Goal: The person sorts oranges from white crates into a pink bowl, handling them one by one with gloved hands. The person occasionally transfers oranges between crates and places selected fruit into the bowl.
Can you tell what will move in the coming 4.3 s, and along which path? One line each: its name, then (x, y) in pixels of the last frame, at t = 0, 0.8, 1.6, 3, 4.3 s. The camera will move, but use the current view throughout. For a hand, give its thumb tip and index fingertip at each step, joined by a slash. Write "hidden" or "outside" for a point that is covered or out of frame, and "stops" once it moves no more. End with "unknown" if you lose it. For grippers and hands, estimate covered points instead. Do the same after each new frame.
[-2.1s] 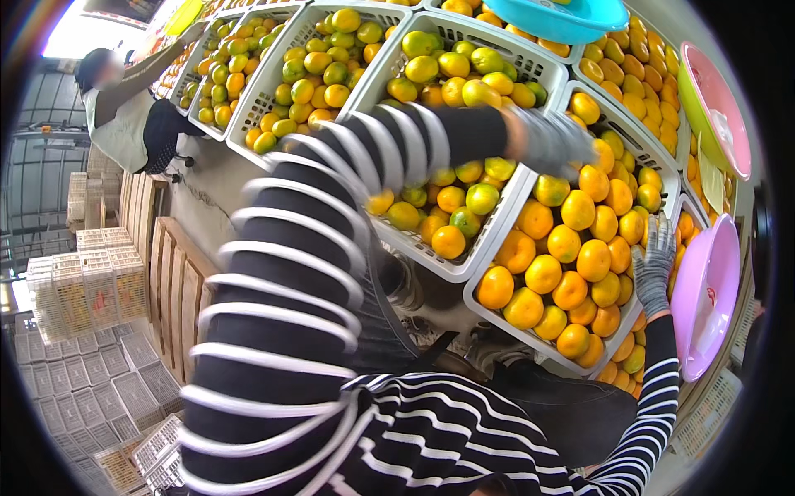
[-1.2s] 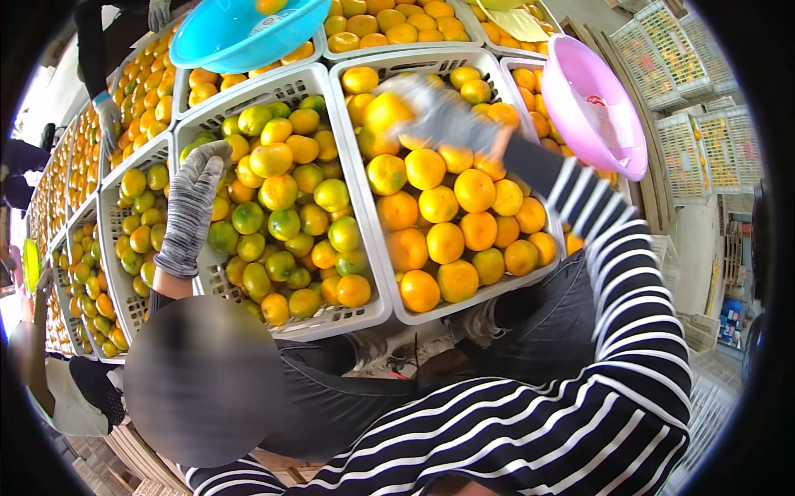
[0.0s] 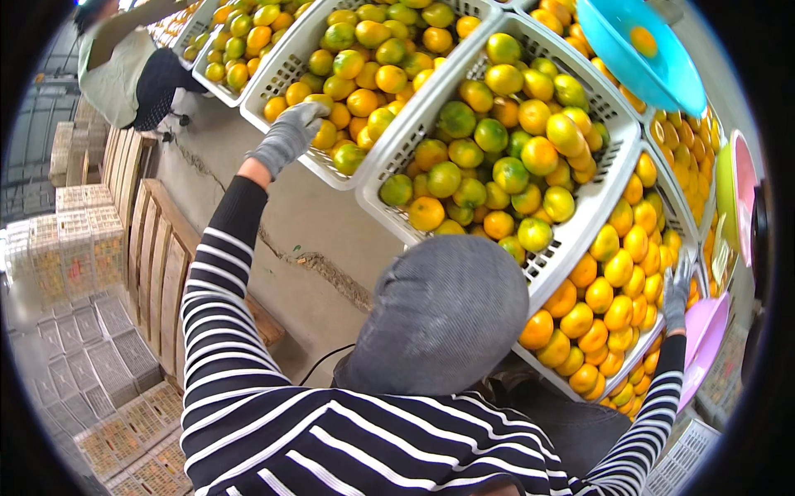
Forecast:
large yellow orange: (318, 107) (458, 133) (595, 306) (673, 259) (673, 264)
golden orange: hidden hidden hidden (695, 224) (689, 207)
left hand: (319, 120)/(325, 111) (465, 159)/(462, 122) (283, 84)/(272, 82) (673, 226)/(700, 222) (682, 217)/(683, 205)
right hand: (669, 270)/(682, 252) (498, 185)/(513, 132) (590, 311)/(595, 285) (667, 263)/(683, 254) (695, 257)/(701, 254)

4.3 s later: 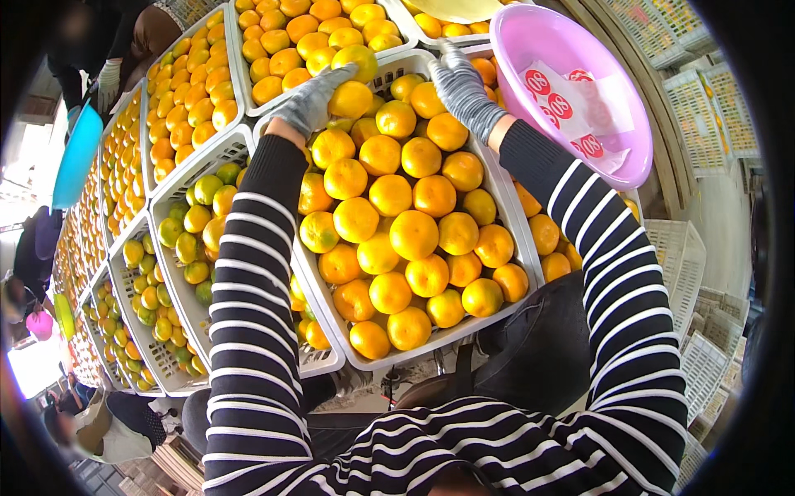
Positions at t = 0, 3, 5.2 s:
golden orange: (355, 63) (122, 303) (330, 97)
left hand: (358, 83)/(357, 68) (105, 312)/(116, 282) (325, 107)/(319, 87)
right hand: (428, 61)/(435, 44) (265, 332)/(263, 309) (383, 84)/(374, 79)

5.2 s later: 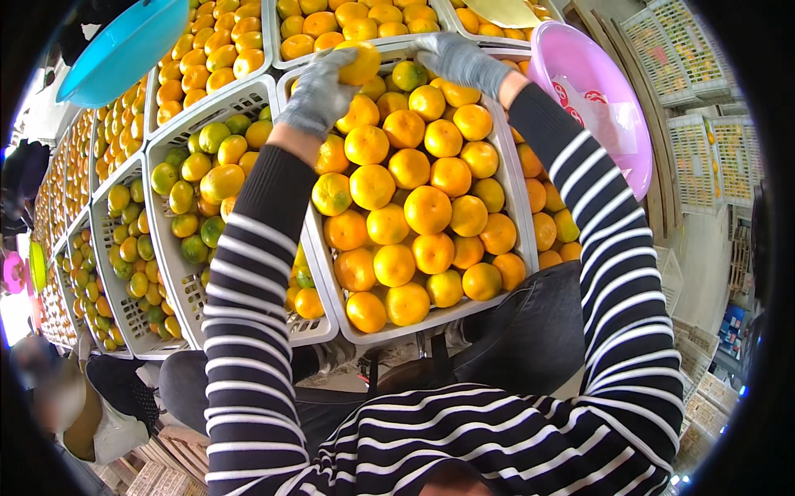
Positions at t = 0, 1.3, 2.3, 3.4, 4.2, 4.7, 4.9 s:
golden orange: (359, 62) (364, 60) hidden (406, 69) hidden hidden hidden
left hand: (353, 70)/(349, 50) (360, 55)/(354, 43) (361, 60)/(365, 55) (433, 90)/(402, 99) (165, 258)/(164, 254) (219, 290)/(208, 262) (205, 283)/(195, 248)
right hand: (412, 61)/(403, 54) (418, 106)/(405, 93) (405, 81)/(403, 50) (413, 67)/(408, 47) (435, 59)/(424, 37) (431, 62)/(418, 41) (419, 68)/(408, 45)

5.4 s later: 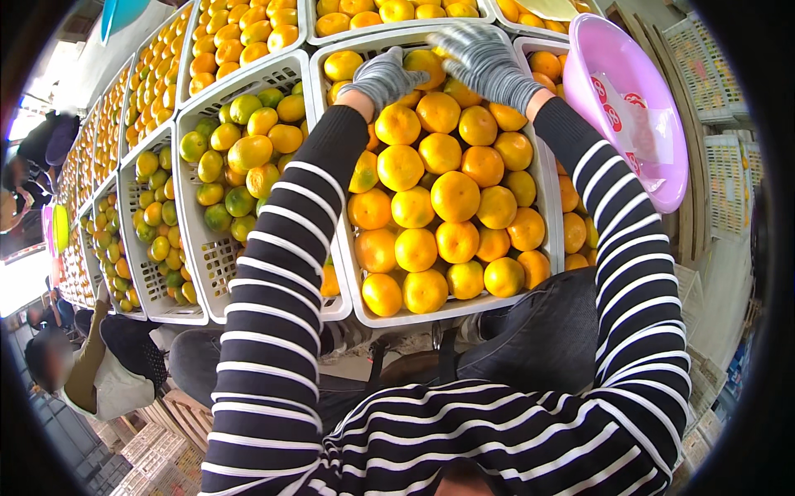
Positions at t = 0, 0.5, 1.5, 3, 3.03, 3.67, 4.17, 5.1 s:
small yellow orange: (261, 279) (261, 279) (261, 279) (261, 279) (261, 279) (388, 36) hidden hidden
left hand: (425, 80)/(402, 56) (380, 102)/(390, 74) (216, 240)/(219, 238) (110, 196)/(124, 176) (113, 192)/(127, 173) (114, 197)/(123, 184) (117, 182)/(129, 170) (110, 192)/(123, 174)
right hand: (446, 66)/(432, 36) (422, 90)/(420, 53) (432, 95)/(405, 66) (264, 245)/(252, 240) (263, 253)/(254, 247) (370, 39)/(395, 14) (386, 68)/(392, 45) (317, 166)/(303, 161)

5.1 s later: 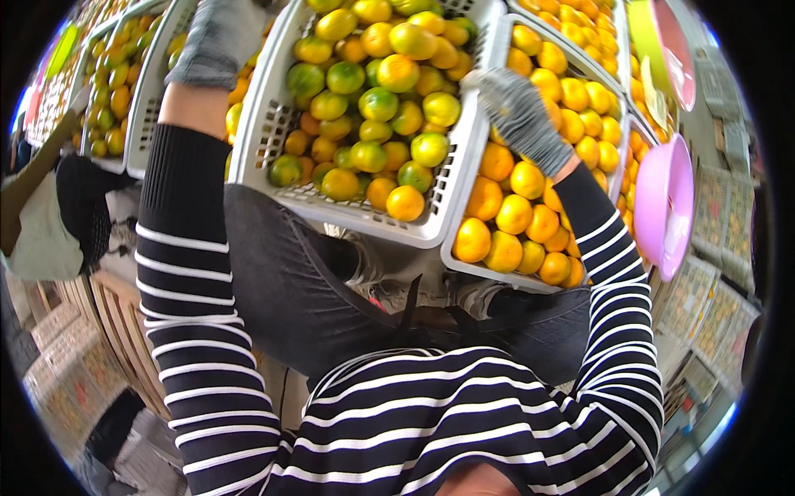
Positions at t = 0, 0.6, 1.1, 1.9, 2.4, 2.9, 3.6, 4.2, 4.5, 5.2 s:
golden orange: hidden hidden outside (513, 26) (578, 70) hidden hidden hidden hidden hidden
yellow-green orange: (430, 149) (404, 154) (381, 160) (580, 64) hidden hidden hidden hidden hidden hidden
left hand: outside outside outside (564, 66)/(571, 46) (583, 76)/(576, 53) (572, 73)/(570, 63) (570, 69)/(576, 54) (553, 213)/(578, 184) (554, 201)/(569, 169) (548, 193)/(568, 183)
right hand: (483, 97)/(471, 84) (371, 139)/(369, 130) (391, 175)/(376, 139) (581, 72)/(588, 51) (559, 107)/(567, 83) (580, 87)/(591, 69) (588, 104)/(608, 82) (621, 276)/(625, 260) (603, 315)/(600, 303) (519, 221)/(546, 209)

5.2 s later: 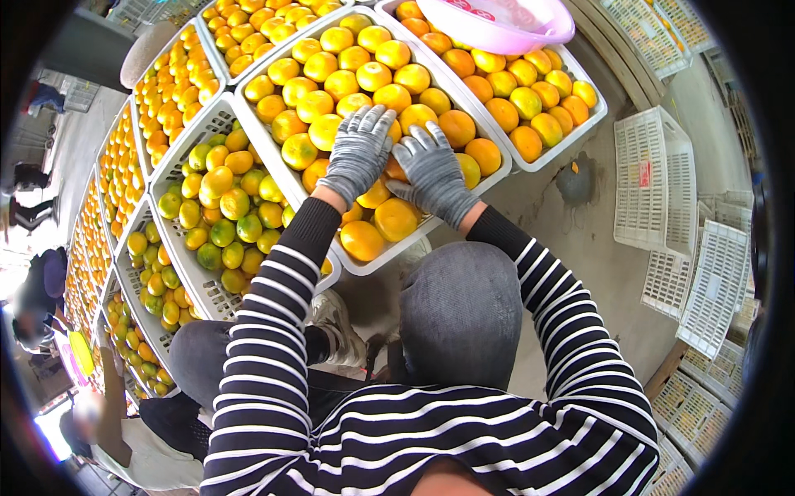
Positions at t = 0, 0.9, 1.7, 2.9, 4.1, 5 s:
yellow-orange citrus: hidden hidden hidden (239, 255) (330, 130) hidden
large ripe orange: hidden hidden (385, 126) (356, 240) hidden hidden
left hand: (388, 139)/(390, 112) (383, 151)/(388, 120) (138, 184)/(144, 172) (246, 263)/(229, 244) (324, 128)/(326, 104) (227, 317)/(223, 309)
right hand: (391, 183)/(400, 149) (409, 134)/(417, 103) (392, 135)/(391, 101) (343, 234)/(327, 220) (416, 114)/(410, 93) (293, 217)/(259, 205)

